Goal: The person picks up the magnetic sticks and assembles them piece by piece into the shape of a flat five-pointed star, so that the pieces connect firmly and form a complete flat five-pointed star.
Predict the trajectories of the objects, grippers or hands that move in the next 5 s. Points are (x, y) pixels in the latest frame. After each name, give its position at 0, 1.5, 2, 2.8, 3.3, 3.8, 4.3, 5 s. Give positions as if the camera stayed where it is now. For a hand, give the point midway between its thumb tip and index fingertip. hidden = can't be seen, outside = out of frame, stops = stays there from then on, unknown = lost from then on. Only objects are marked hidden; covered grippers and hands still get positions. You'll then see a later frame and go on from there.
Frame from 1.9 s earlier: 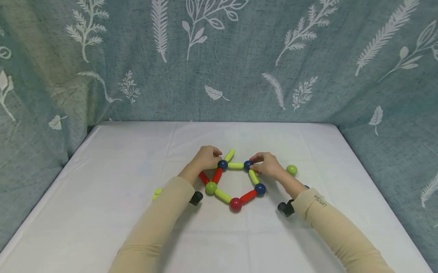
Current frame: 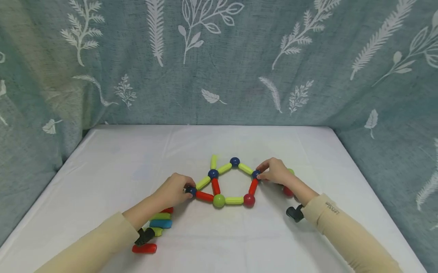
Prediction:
lime green magnetic stick: (214, 162) (207, 168) (207, 168) (207, 168) (207, 168) (207, 168) (207, 168) (211, 162)
lime green magnetic stick: hidden (162, 193) (184, 164) (214, 158) (217, 160) (215, 160) (215, 160) (220, 157)
left hand: (187, 190) (159, 192) (178, 163) (207, 157) (208, 157) (198, 161) (195, 199) (186, 191)

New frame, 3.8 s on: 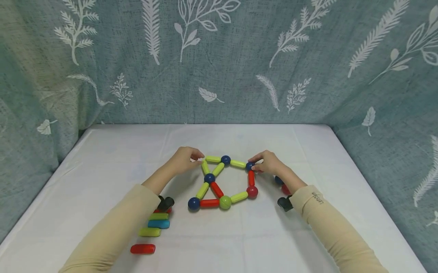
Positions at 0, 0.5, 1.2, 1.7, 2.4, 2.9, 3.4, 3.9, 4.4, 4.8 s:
lime green magnetic stick: (205, 167) (205, 167) (209, 161) (221, 160) (227, 162) stops
lime green magnetic stick: (213, 159) (213, 159) (218, 156) (233, 159) (240, 163) stops
lime green magnetic ball: (288, 170) (288, 170) (288, 170) (288, 170) (288, 170) (288, 170) (288, 170) (286, 170) (263, 152) (239, 150)
left hand: (195, 160) (193, 199) (184, 190) (185, 177) (189, 173) stops
right hand: (242, 164) (242, 164) (243, 171) (249, 188) (250, 197) (258, 177) (274, 164) (276, 168) (254, 150) (230, 149)

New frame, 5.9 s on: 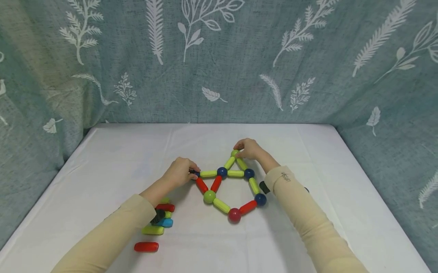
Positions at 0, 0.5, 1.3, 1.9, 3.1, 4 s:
lime green magnetic stick: (230, 162) (230, 162) (230, 162) (230, 162) (206, 172) (205, 173)
lime green magnetic stick: (242, 164) (242, 164) (242, 164) (242, 164) (214, 162) (213, 163)
lime green magnetic ball: (235, 153) (235, 154) (235, 154) (235, 154) (201, 162) (199, 163)
left hand: (191, 173) (191, 174) (191, 173) (191, 173) (193, 212) (157, 198)
right hand: (226, 152) (234, 152) (246, 187) (249, 195) (243, 165) (243, 164)

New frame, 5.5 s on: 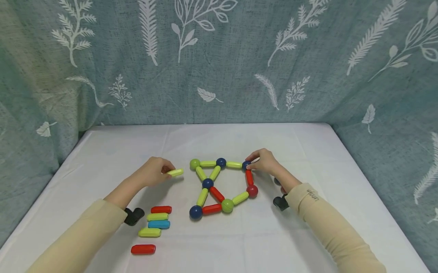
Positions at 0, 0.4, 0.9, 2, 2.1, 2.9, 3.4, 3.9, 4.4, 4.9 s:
magnetic stick-and-ball star frame: (220, 186) (221, 185) (221, 186) (221, 185) (221, 185) (220, 190) (219, 193) (227, 190) (231, 189) (232, 189)
lime green magnetic stick: (201, 174) (201, 174) (201, 174) (201, 174) (201, 174) (197, 184) (198, 190) (206, 200) (217, 206) (219, 205)
lime green magnetic stick: (208, 164) (208, 164) (208, 164) (208, 164) (208, 164) (202, 172) (199, 176) (201, 187) (206, 196) (207, 196)
lime green magnetic ball: (195, 164) (195, 164) (195, 164) hidden hidden (189, 176) (187, 182) (192, 199) (203, 211) (204, 212)
lime green magnetic stick: (175, 173) (204, 153) (230, 151) (230, 154) (230, 154) (220, 157) (215, 158) (207, 163) (201, 173) (202, 172)
left hand: (166, 173) (194, 155) (219, 153) (200, 157) (193, 160) (185, 173) (183, 181) (185, 199) (196, 214) (174, 208)
right hand: (237, 163) (238, 163) (238, 163) (237, 163) (238, 163) (241, 169) (243, 179) (241, 167) (235, 160) (236, 159)

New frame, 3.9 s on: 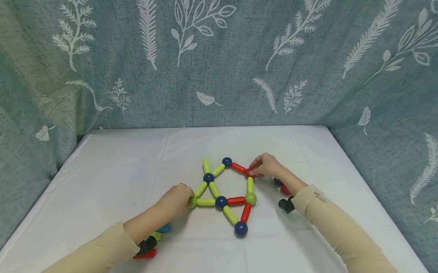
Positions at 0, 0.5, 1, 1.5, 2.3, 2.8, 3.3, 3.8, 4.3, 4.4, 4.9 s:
lime green magnetic stick: (205, 202) (217, 209) (219, 208) (219, 208) (219, 208) (219, 208) (219, 208) (219, 208) (214, 207) (211, 206) (201, 193)
lime green magnetic stick: (201, 190) (206, 199) (207, 199) (207, 199) (207, 199) (207, 199) (207, 199) (207, 199) (206, 197) (204, 195) (201, 180)
lime green magnetic ball: (192, 202) (203, 214) (204, 215) (204, 215) (204, 215) (204, 215) (204, 215) (204, 215) (202, 211) (198, 207) (189, 185)
lime green magnetic stick: (207, 166) (201, 175) (202, 175) (202, 175) (202, 175) (202, 175) (202, 175) (202, 175) (202, 173) (204, 171) (216, 161)
red magnetic stick: (162, 213) (162, 213) (162, 211) (162, 210) (192, 168) (208, 164) (208, 164) (207, 164) (208, 163) (211, 162) (227, 157)
left hand: (185, 202) (196, 217) (174, 211) (153, 210) (181, 167) (196, 162) (197, 162) (205, 187) (197, 210) (193, 207) (186, 185)
right hand: (241, 170) (235, 163) (235, 162) (236, 162) (236, 162) (237, 162) (236, 162) (235, 162) (237, 165) (238, 167) (245, 180)

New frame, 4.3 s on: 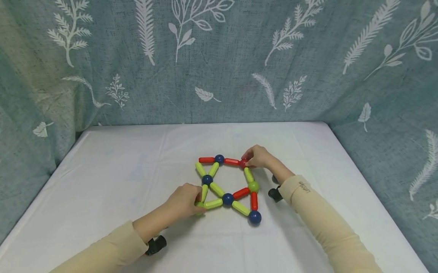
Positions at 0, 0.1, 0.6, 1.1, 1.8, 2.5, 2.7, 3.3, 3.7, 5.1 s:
lime green magnetic stick: (213, 204) (210, 203) (199, 189) (199, 184) stops
lime green magnetic stick: (204, 193) (202, 191) (200, 177) (205, 173) stops
lime green magnetic ball: (200, 207) (196, 203) (188, 182) (191, 174) (192, 175) (194, 173) (193, 173) (193, 173) (193, 173) hidden
lime green magnetic stick: (201, 169) (202, 168) (215, 158) (225, 159) stops
red magnetic stick: (207, 160) (209, 159) (226, 154) (237, 159) (240, 162) stops
dark blue magnetic ball: (276, 179) (276, 179) (276, 179) (276, 179) (276, 177) (277, 176) (271, 168) (239, 148) (233, 152) (233, 153)
left hand: (195, 206) (192, 203) (184, 182) (187, 175) stops
right hand: (236, 162) (237, 164) (244, 177) (245, 193) (251, 186) (265, 172) (260, 166) (230, 147) (224, 150) (243, 181)

